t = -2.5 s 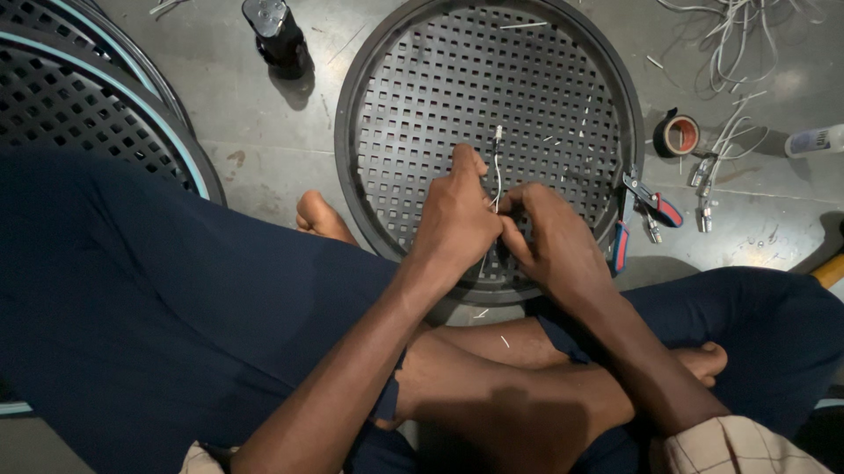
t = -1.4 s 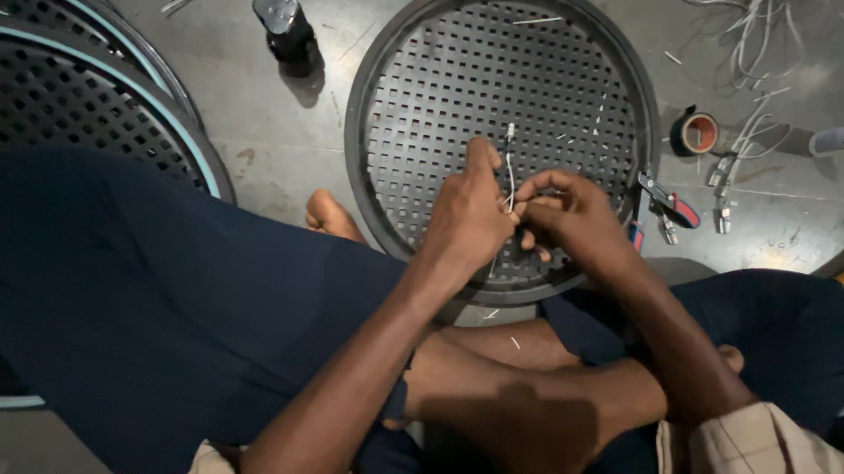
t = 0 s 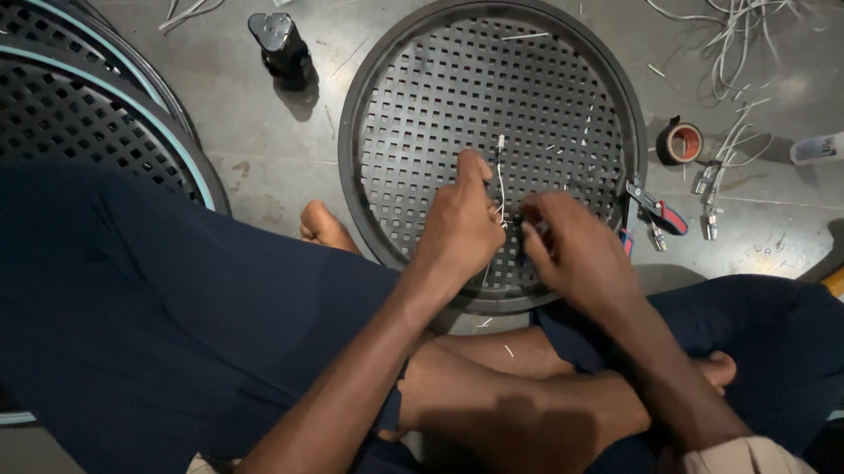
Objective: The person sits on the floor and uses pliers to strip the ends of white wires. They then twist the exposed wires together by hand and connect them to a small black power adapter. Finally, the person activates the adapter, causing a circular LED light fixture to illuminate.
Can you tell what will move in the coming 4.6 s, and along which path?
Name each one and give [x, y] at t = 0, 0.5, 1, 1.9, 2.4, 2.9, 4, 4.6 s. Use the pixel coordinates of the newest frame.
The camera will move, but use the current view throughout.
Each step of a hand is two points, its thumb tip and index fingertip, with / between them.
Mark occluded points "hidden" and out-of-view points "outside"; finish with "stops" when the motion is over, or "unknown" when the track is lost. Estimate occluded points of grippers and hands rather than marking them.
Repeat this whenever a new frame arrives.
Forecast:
left hand: [486, 207]/[480, 168] [509, 206]/[486, 173] [491, 207]/[481, 172] [487, 201]/[479, 170] [488, 201]/[484, 173] [501, 206]/[487, 175] [501, 214]/[487, 177] [501, 201]/[493, 181]
right hand: [525, 235]/[526, 208] [510, 219]/[513, 245] [508, 225]/[514, 227] [513, 241]/[522, 211] [520, 217]/[530, 222] [509, 229]/[516, 227] stops

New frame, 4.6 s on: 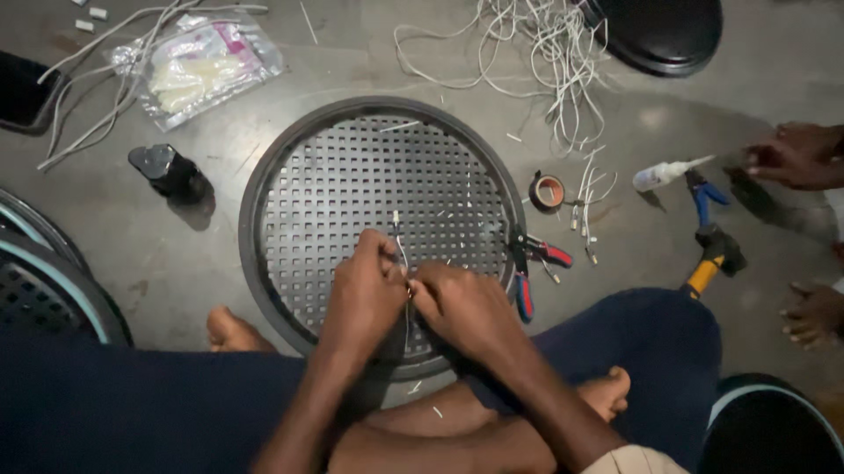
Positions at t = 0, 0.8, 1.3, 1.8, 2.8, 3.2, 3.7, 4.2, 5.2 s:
left hand: [401, 266]/[390, 249] [399, 266]/[391, 261] [398, 261]/[394, 264] [396, 258]/[384, 263] [388, 270]/[403, 269] [395, 279]/[401, 286] [397, 288]/[398, 286] [397, 285]/[395, 285] [402, 274]/[402, 277]

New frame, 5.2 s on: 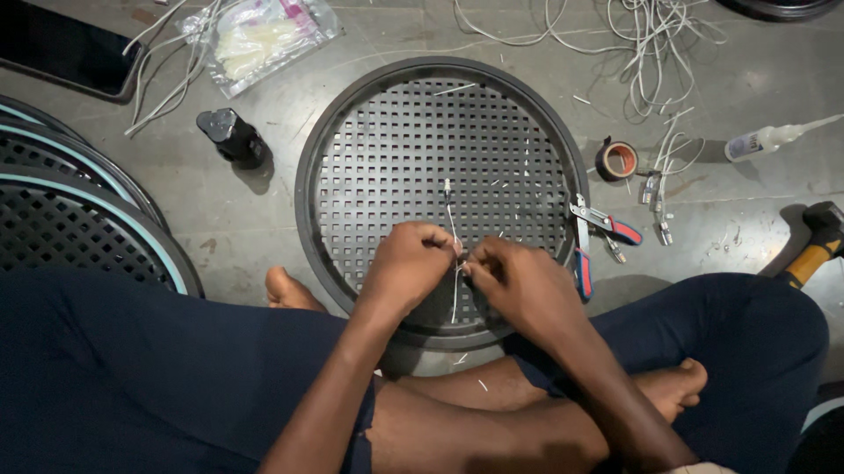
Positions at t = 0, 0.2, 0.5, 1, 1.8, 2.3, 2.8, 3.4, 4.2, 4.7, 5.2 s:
short white wire with connector: [458, 253] [456, 250] [455, 250] [457, 252] [432, 245] [435, 241] [439, 239] [419, 224] [441, 230] [461, 234] [462, 238]
red and blue handled pliers: [592, 236] [592, 236] [587, 225] [630, 215] [686, 191] [658, 230] outside outside hidden hidden hidden
left hand: [453, 246]/[453, 249] [456, 245]/[447, 258] [456, 246]/[444, 253] [456, 245]/[445, 249] [434, 230]/[431, 234] [446, 234]/[438, 234] [648, 332]/[640, 362] [632, 329]/[623, 367] [618, 312]/[594, 340] [457, 232]/[451, 234] [453, 235]/[450, 239]
right hand: [466, 268]/[479, 263] [466, 271]/[477, 260] [567, 228]/[588, 220] [621, 210]/[627, 200] [743, 169]/[703, 140] [672, 204]/[661, 189] outside outside [814, 207]/[761, 204] [482, 243]/[487, 220] [472, 253]/[479, 241]

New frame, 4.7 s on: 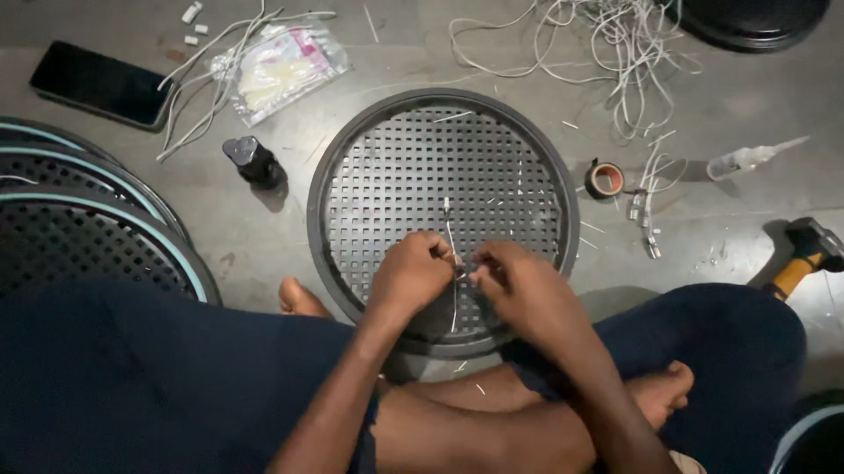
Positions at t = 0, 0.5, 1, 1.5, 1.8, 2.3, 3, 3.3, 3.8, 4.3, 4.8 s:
left hand: [453, 262]/[448, 264] [449, 265]/[447, 269] [454, 254]/[458, 261] [447, 256]/[454, 261] [458, 254]/[455, 262] [457, 255]/[451, 265] [446, 260]/[454, 269] [451, 263]/[448, 243] [458, 260]/[453, 252] [462, 262]/[451, 251] [448, 264]/[442, 244]
right hand: [475, 275]/[481, 253] [466, 284]/[473, 272] [467, 283]/[475, 275] [469, 281]/[474, 274] [466, 289]/[475, 281] [458, 278]/[458, 262] [462, 270]/[464, 268] [467, 272]/[469, 270] [463, 269]/[464, 268] [466, 265]/[465, 265] [470, 271]/[467, 262]

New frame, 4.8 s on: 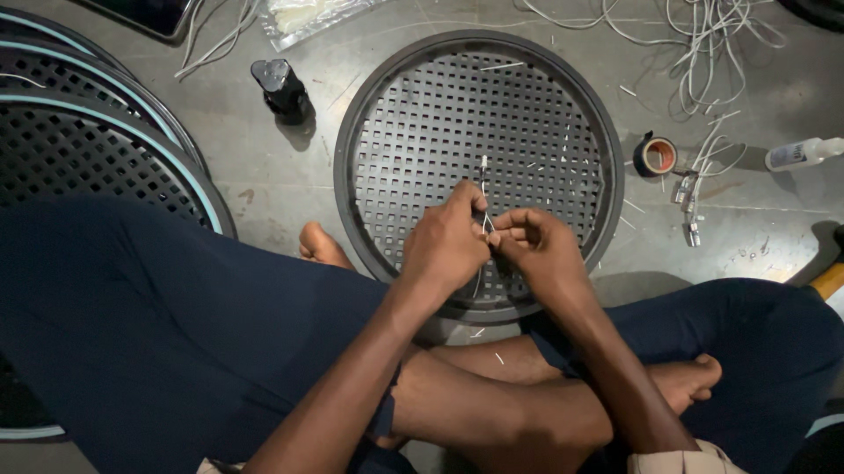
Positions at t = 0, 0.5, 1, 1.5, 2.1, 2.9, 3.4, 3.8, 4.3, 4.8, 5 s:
right hand: [500, 239]/[498, 229] [497, 239]/[489, 232] [496, 242]/[488, 233] [494, 234]/[494, 236] [492, 232]/[506, 255] [498, 247]/[501, 232] [509, 254]/[498, 238] [503, 230]/[506, 254] [521, 256]/[496, 220] [494, 227]/[502, 256] [511, 241]/[519, 227]

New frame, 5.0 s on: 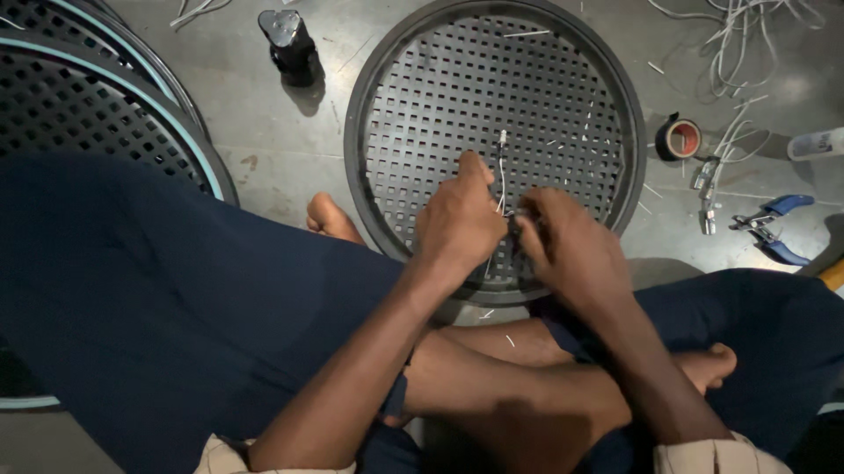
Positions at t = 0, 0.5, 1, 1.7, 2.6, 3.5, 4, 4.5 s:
right hand: [523, 221]/[532, 206] [509, 216]/[522, 232] [510, 237]/[520, 211] [521, 240]/[527, 210] [502, 232]/[506, 215] [534, 204]/[538, 231] [508, 220]/[512, 207] [511, 218]/[518, 212]

